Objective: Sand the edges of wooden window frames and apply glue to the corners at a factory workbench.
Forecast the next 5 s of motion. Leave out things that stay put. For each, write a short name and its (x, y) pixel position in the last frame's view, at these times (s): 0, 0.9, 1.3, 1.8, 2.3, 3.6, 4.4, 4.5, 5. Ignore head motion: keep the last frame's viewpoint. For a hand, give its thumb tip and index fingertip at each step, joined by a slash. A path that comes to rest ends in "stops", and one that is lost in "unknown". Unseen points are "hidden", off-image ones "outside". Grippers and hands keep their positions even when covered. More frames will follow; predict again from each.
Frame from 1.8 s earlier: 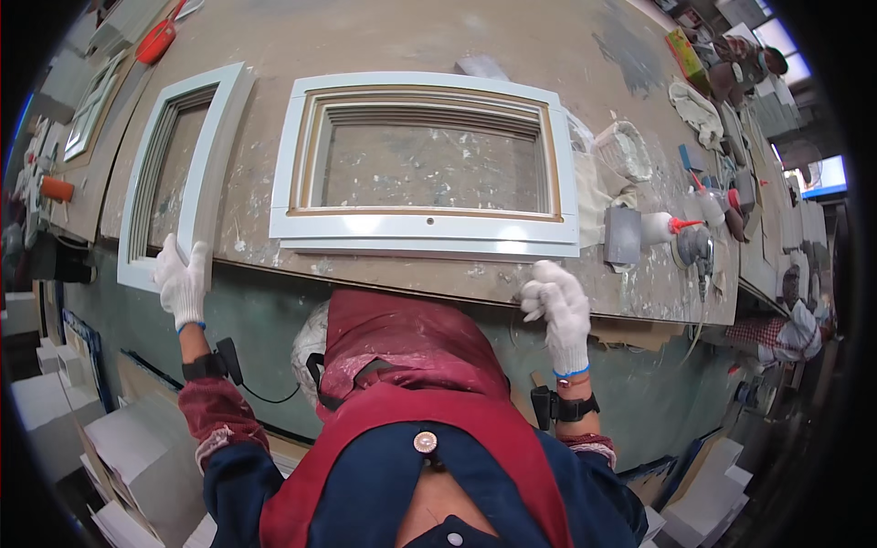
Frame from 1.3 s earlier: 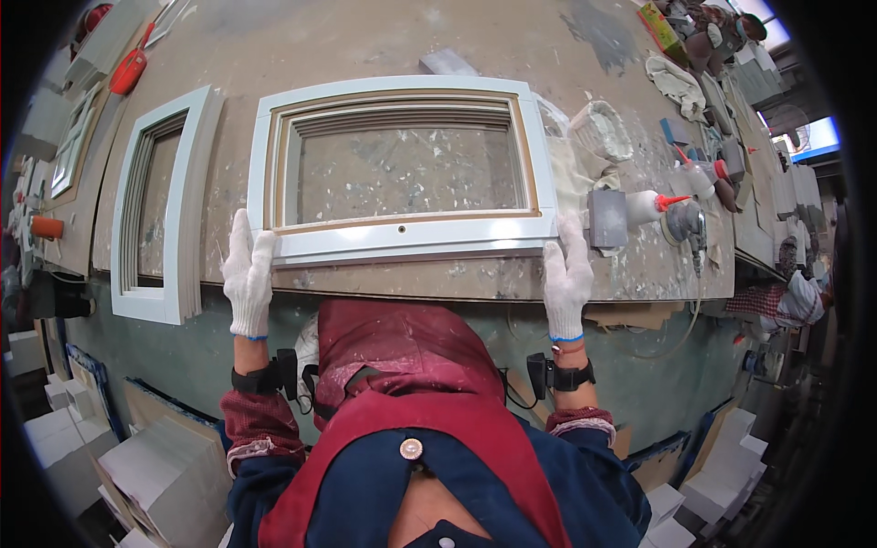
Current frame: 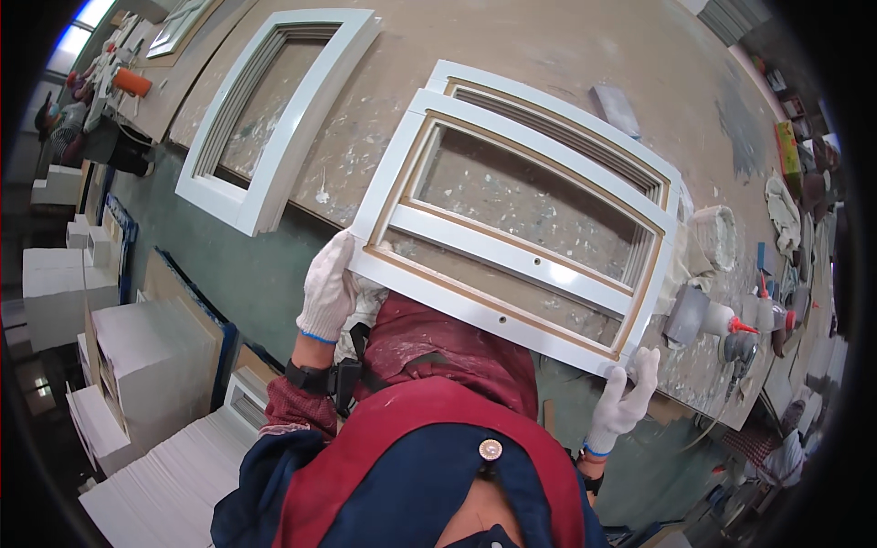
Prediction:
white wooden window frame: (518, 233) (527, 215) (547, 238) (551, 243) (568, 228) (553, 217) (556, 212) (558, 211) (552, 204)
gray sanding block: (687, 314) (687, 314) (688, 313) (689, 301) (528, 238) (474, 197) (479, 211) (467, 194) (585, 312)
left hand: (341, 237)/(364, 229) (363, 243)/(389, 235) (417, 276)/(432, 281) (455, 269)/(471, 273) (494, 275)/(509, 276) (503, 273)/(514, 271) (502, 274)/(511, 274) (501, 275)/(508, 271) (500, 269)/(514, 276)
right hand: (623, 373)/(647, 353) (573, 345)/(600, 313) (659, 326)/(691, 315) (679, 303)/(709, 296) (528, 284)/(545, 218) (485, 216)/(489, 186) (483, 230)/(487, 201) (479, 219)/(483, 189) (592, 355)/(586, 311)

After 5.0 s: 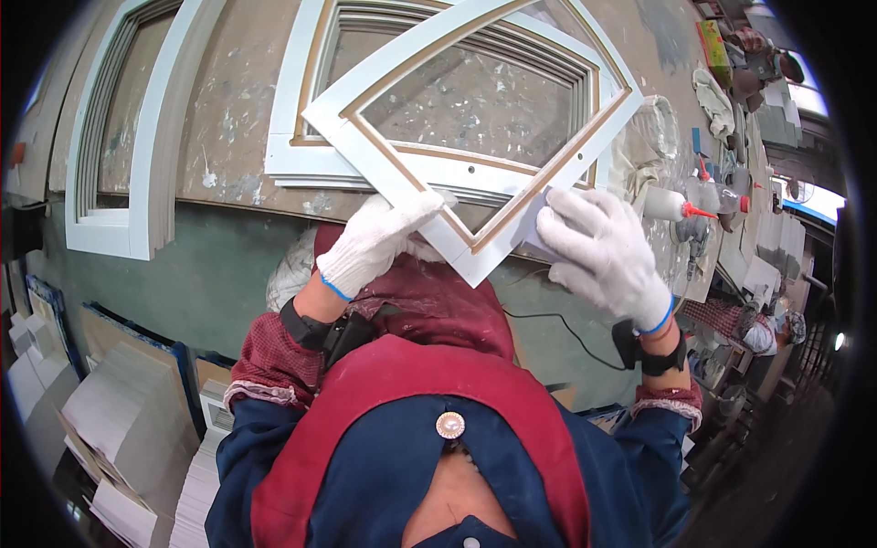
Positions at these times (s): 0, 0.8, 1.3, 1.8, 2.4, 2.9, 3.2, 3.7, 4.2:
white wooden window frame: (477, 112) (482, 108) (487, 115) (473, 115) (473, 113) (453, 110) (458, 121) outside (452, 98)
gray sanding block: (548, 227) (516, 191) (557, 172) (605, 206) (611, 164) (633, 203) stops
left hand: (435, 198)/(450, 200) (430, 194)/(450, 198) (406, 196)/(424, 213) (345, 210)/(367, 213) (377, 258)/(395, 241) (335, 249)/(356, 232) (331, 254)/(354, 237) (280, 293)/(338, 257) (367, 281)/(381, 235)
right hand: (562, 269)/(547, 225) (508, 233)/(498, 205) (544, 210)/(540, 181) (595, 212)/(622, 198) (595, 182)/(612, 156) (609, 208)/(639, 186) (519, 226)/(529, 181) (658, 148)/(669, 126) (561, 164)/(542, 157)

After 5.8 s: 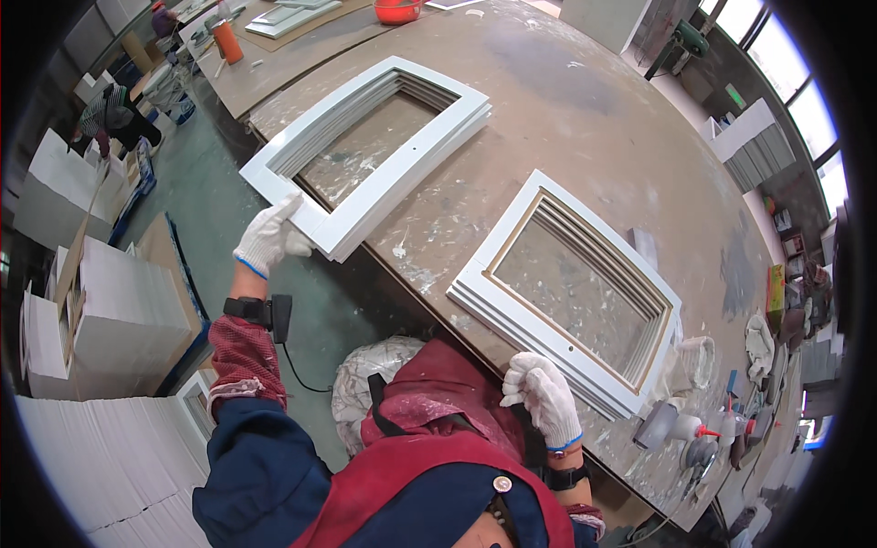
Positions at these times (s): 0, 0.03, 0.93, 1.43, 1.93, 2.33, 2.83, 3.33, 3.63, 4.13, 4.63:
white wooden window frame: (575, 285) (575, 285) (573, 286) (567, 287) (561, 296) (571, 300) (573, 301) (569, 288) stops
gray sanding block: (656, 425) (656, 425) (656, 425) (656, 425) (656, 425) (658, 419) (673, 411) (565, 344) (526, 308) (530, 308) (544, 316)
left hand: (293, 193)/(305, 201) (292, 196)/(303, 208) (482, 261)/(471, 238) (472, 253)/(466, 238) (469, 270)/(462, 241) (474, 264)/(467, 238) (486, 255)/(473, 230) (502, 255)/(483, 223) (502, 255)/(494, 239) (509, 258)/(501, 234) (497, 254)/(485, 221)
right hand: (534, 372)/(517, 362) (534, 372)/(517, 362) (647, 422)/(658, 414) (628, 402)/(642, 394) (621, 417)/(636, 407) (644, 417)/(673, 412) (661, 409)/(685, 398) (563, 356)/(560, 321) (537, 323)/(527, 293) (542, 326)/(534, 297) (545, 338)/(542, 310)

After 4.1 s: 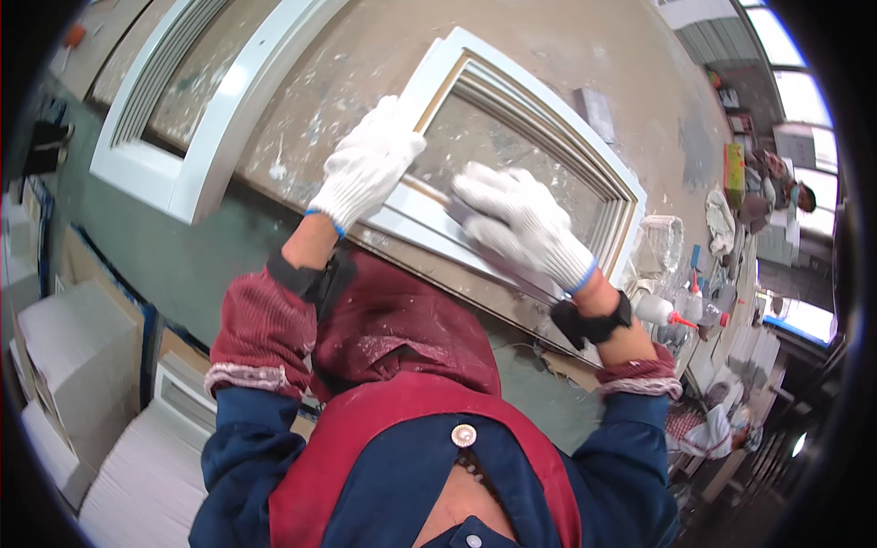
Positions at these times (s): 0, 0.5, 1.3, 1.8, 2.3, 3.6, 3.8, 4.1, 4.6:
white wooden window frame: (510, 164) (522, 167) (519, 164) (519, 165) (517, 168) (538, 196) (538, 198) (555, 214) (564, 149)
gray sanding block: (466, 208) (491, 215) (616, 153) (606, 148) (595, 146) (622, 303) stops
left hand: (425, 143)/(409, 111) (408, 138)/(384, 97) (399, 156)/(378, 92) (396, 161)/(378, 91) (397, 161)/(380, 89) (388, 164)/(374, 105) (396, 174)/(377, 108) (363, 203)/(364, 108) (362, 219)/(382, 183)
right hand: (485, 230)/(468, 192) (491, 241)/(481, 206) (598, 183)/(593, 160) (588, 175)/(584, 143) (578, 172)/(571, 140) (558, 305)/(586, 277) (544, 292)/(565, 273) (578, 299)/(589, 283) (630, 307)/(652, 293)

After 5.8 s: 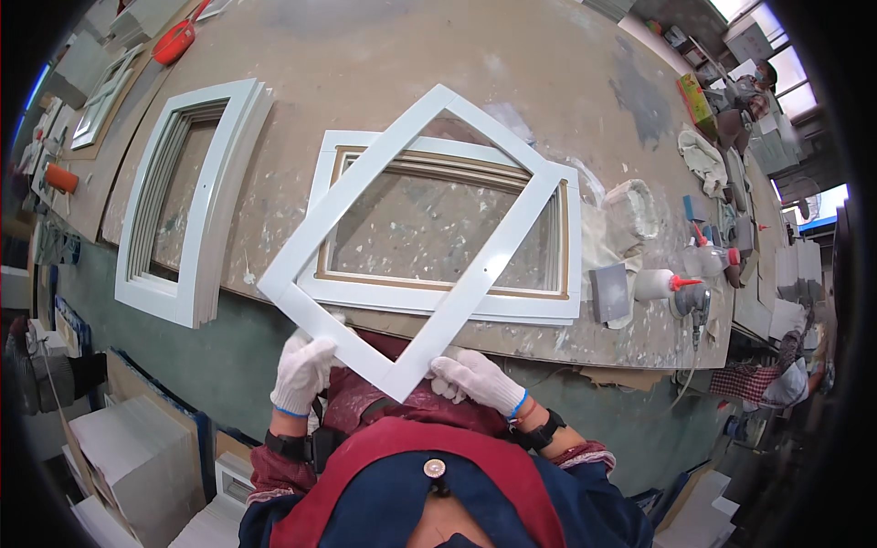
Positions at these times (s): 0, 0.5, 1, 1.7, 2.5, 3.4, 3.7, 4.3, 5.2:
white wooden window frame: (418, 236) (407, 237) (395, 249) (419, 256) (438, 267) (455, 247) (456, 245) (450, 244) (425, 229)
white glue bottle with red nozzle: (655, 284) (655, 284) (655, 284) (655, 284) (655, 284) (655, 284) (655, 284) (655, 284) (671, 321)
left hand: (328, 340)/(337, 318) (372, 352)/(388, 342) (367, 357)/(382, 344) (314, 355)/(320, 338) (271, 286)/(280, 269) (369, 306)/(378, 285) (375, 322)/(380, 303) (413, 342)/(410, 356) (472, 417)/(484, 378)
right hand: (437, 362)/(429, 375) (457, 368)/(449, 368) (467, 365)/(457, 366) (597, 318)/(593, 300) (536, 361)/(528, 362) (507, 366)/(492, 363) (505, 365)/(490, 363) (640, 338)/(646, 325) (650, 320)/(690, 294)

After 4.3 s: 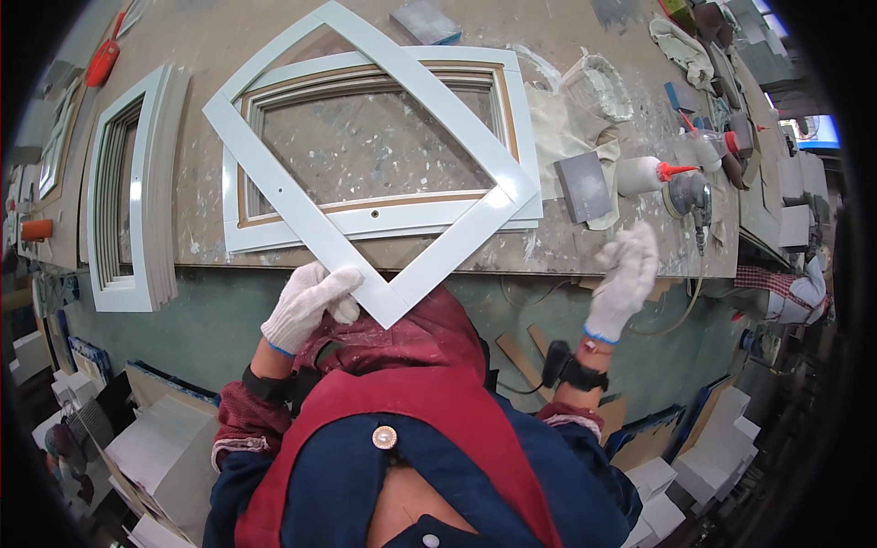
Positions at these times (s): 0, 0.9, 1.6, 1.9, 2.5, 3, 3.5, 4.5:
white wooden window frame: (370, 153) (344, 145) (344, 145) (344, 145) (341, 148) (348, 141) stops
white glue bottle with red nozzle: (641, 174) (666, 219) (536, 309) (534, 323) (490, 327) (452, 350) (425, 353) (415, 355)
left hand: (354, 271)/(358, 287) (417, 351)/(430, 301) (538, 306)/(553, 271) (538, 317)/(555, 284) (340, 328)/(338, 321) (410, 357)/(432, 324) (416, 334)/(450, 332) (416, 333)/(449, 328)
right hand: (632, 242)/(639, 226) (639, 217)/(687, 187) (525, 356)/(590, 298) (524, 344)/(613, 312) (517, 354)/(552, 291) (460, 377)/(538, 320) (445, 385)/(517, 333) (435, 383)/(479, 342)

